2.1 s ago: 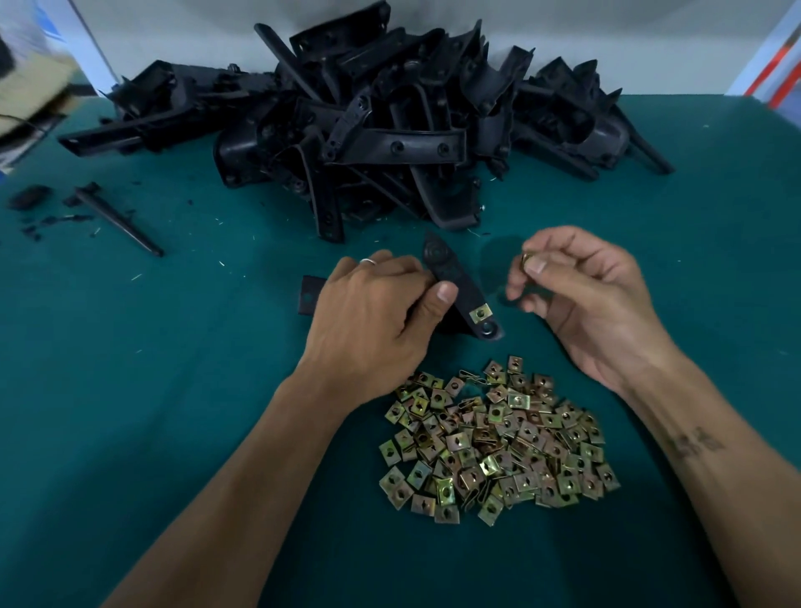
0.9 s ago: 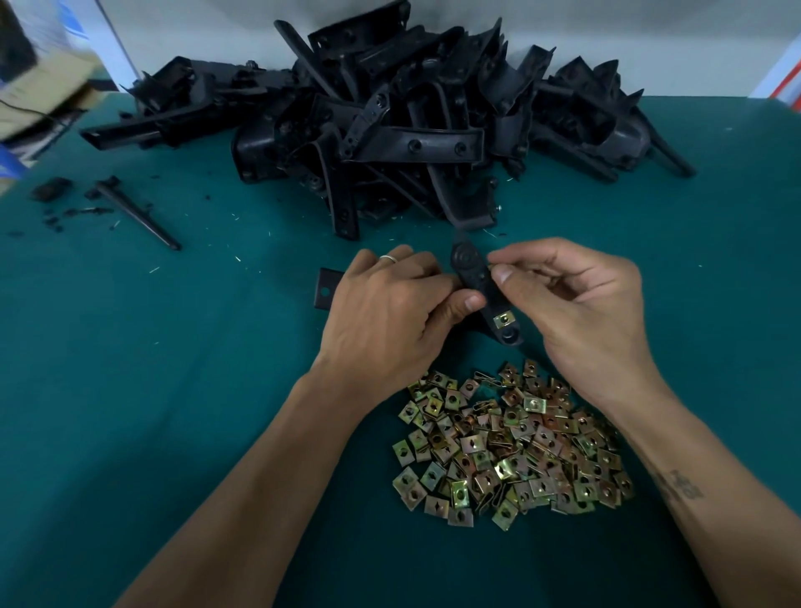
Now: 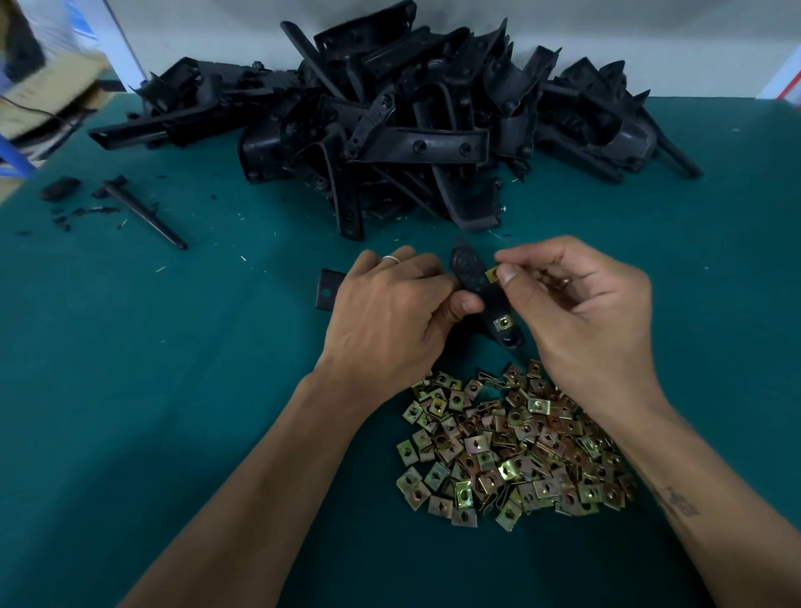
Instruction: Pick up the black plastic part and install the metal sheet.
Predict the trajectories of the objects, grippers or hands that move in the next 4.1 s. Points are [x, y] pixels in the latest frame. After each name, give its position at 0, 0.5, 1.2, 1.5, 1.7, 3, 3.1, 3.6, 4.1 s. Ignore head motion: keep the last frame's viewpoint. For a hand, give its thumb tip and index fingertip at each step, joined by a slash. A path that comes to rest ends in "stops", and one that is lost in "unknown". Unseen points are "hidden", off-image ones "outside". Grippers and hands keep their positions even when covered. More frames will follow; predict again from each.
black plastic bracket: [477, 296] [474, 296] [479, 297] [474, 295] [470, 294] [459, 304] stops
brass metal clip: [493, 275] [488, 275] [491, 273] [488, 271] [486, 269] [476, 289] [474, 288] stops
left hand: [475, 284]/[440, 302] [472, 277]/[444, 299] [478, 279]/[444, 297] [475, 275]/[443, 298] [456, 274]/[441, 296] [420, 316]/[424, 320] [422, 314]/[424, 318] stops
right hand: [501, 273]/[500, 259] [498, 273]/[503, 239] [501, 264]/[492, 264] [497, 264]/[487, 268] [491, 291]/[485, 280] [462, 303]/[505, 308] [463, 303]/[506, 308] [465, 290]/[500, 304] [461, 289]/[486, 298]

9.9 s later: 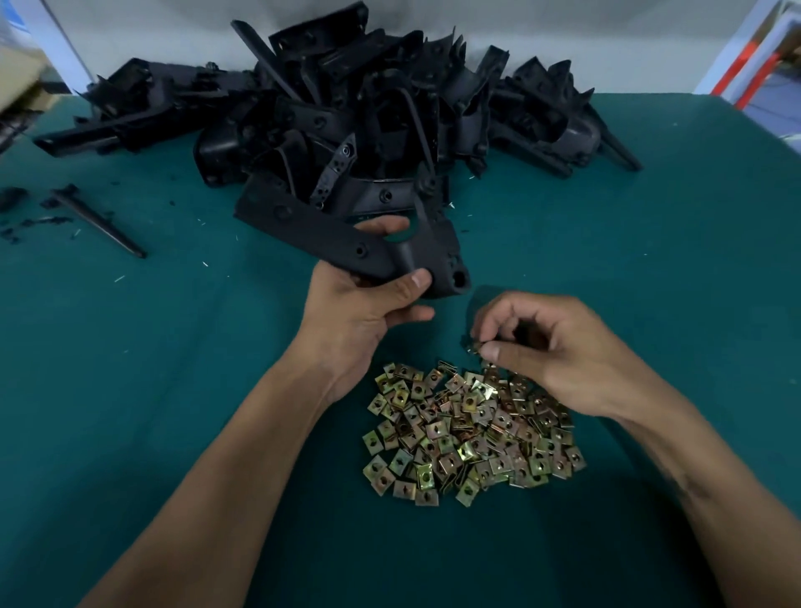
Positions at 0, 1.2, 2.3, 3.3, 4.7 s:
brass metal clip: [476, 347] [464, 256] [454, 268] [443, 267] [436, 281]
left hand: [427, 281]/[410, 232] [434, 276]/[440, 256] [421, 273]/[428, 255] [413, 262]/[428, 255] [408, 250]/[414, 250]
right hand: [480, 355]/[484, 349] [463, 257]/[482, 270] [466, 271]/[465, 256] [430, 287]/[454, 284] [485, 277]/[483, 257]

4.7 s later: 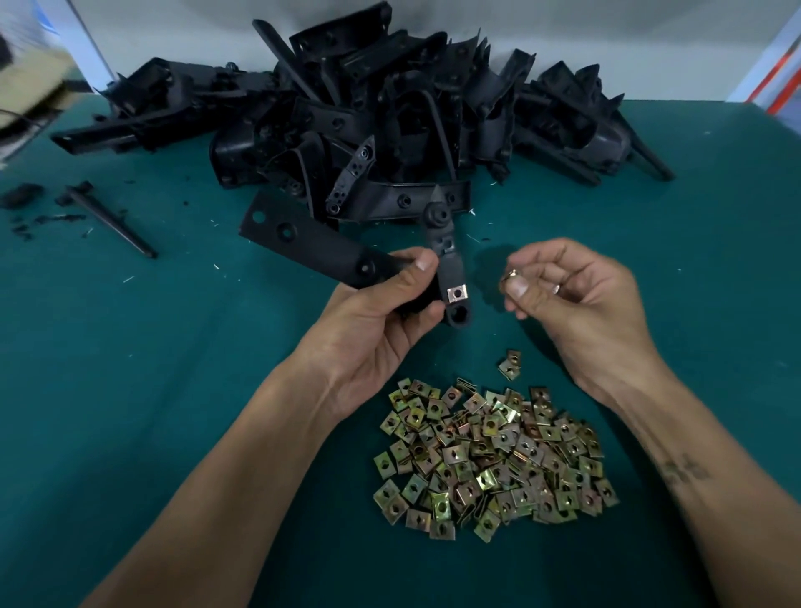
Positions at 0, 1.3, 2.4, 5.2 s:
black plastic bracket: [376, 268] [392, 277] [387, 275] outside
brass metal clip: [458, 293] [469, 322] [470, 315] hidden
brass metal clip: [511, 277] [485, 256] [485, 259] hidden
left hand: [429, 259]/[435, 259] [452, 278]/[458, 283] [446, 272]/[450, 274] outside
right hand: [511, 290]/[508, 268] [486, 275]/[485, 247] [490, 277]/[496, 268] outside

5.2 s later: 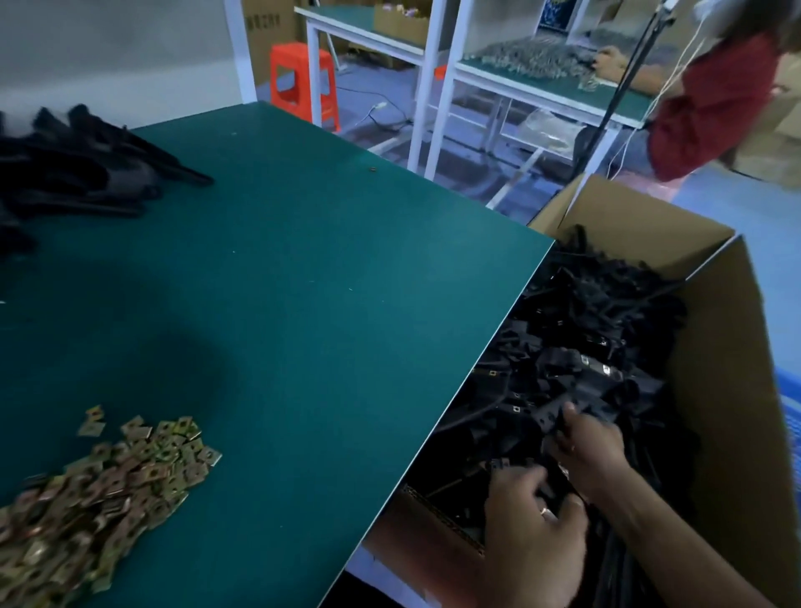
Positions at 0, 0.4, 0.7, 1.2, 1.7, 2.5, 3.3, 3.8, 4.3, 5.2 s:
black plastic bracket: [569, 399] [506, 366] hidden hidden hidden hidden hidden hidden hidden hidden
brass metal clip: [95, 412] [95, 412] [95, 412] [95, 412] [95, 412] [95, 412] outside outside outside outside
left hand: [580, 492]/[580, 469] [543, 475]/[547, 451] [331, 445]/[358, 423] outside outside outside outside outside outside outside
right hand: [561, 406]/[564, 417] [510, 369]/[509, 366] [528, 317]/[521, 305] [85, 316]/[54, 291] outside [50, 411]/[12, 401] outside outside outside outside

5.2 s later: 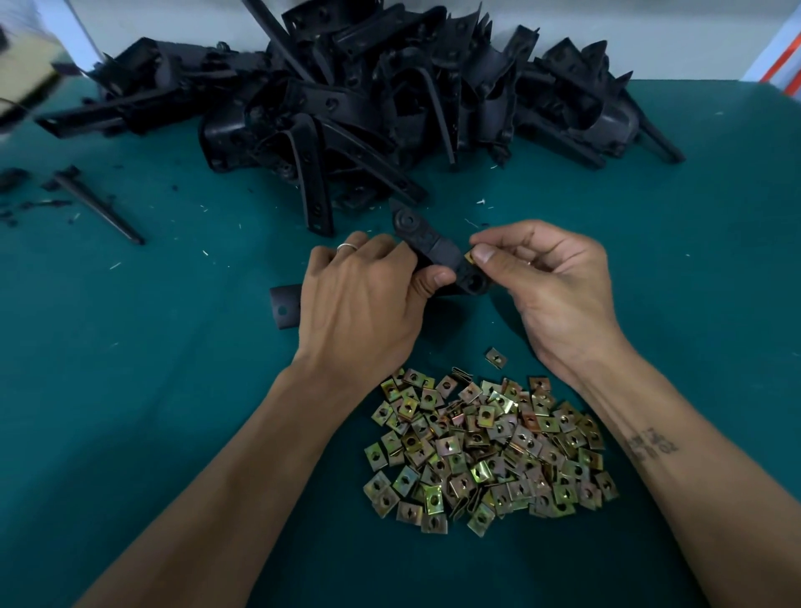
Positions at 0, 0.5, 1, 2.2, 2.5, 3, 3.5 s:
brass metal clip: [472, 257] [470, 258] [469, 261] [452, 259] [467, 265] [460, 271] [458, 270]
brass metal clip: [496, 357] [496, 357] [496, 357] [496, 357] [496, 357] [496, 357] [494, 323]
left hand: [447, 257]/[404, 279] [443, 256]/[400, 282] [441, 257]/[401, 281] [432, 251]/[387, 280] [440, 256]/[397, 285] [437, 254]/[394, 290] [427, 249]/[397, 293]
right hand: [473, 256]/[477, 242] [470, 261]/[480, 251] [471, 258]/[477, 251] [449, 299]/[457, 263] [451, 286]/[479, 276] [453, 291]/[465, 271] [496, 335]/[502, 324]

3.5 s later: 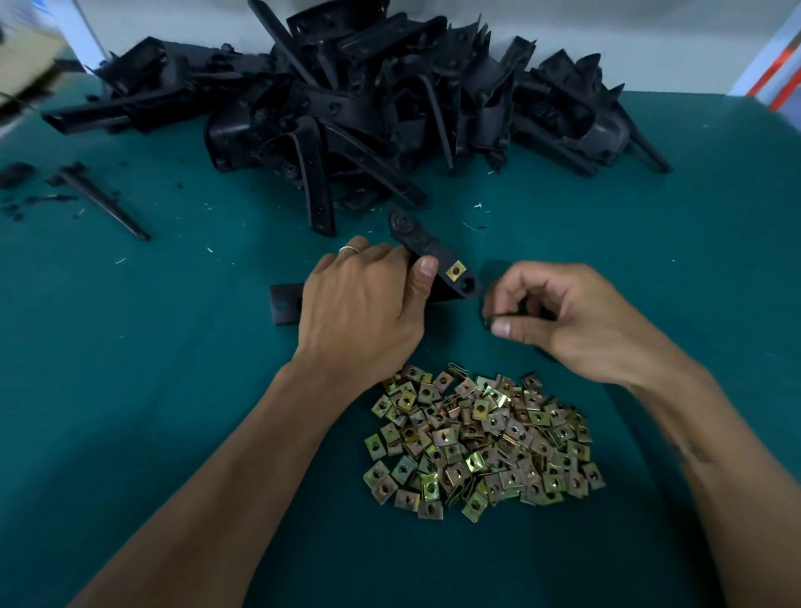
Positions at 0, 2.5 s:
right hand: [490, 334]/[497, 323] [509, 318]/[501, 309]

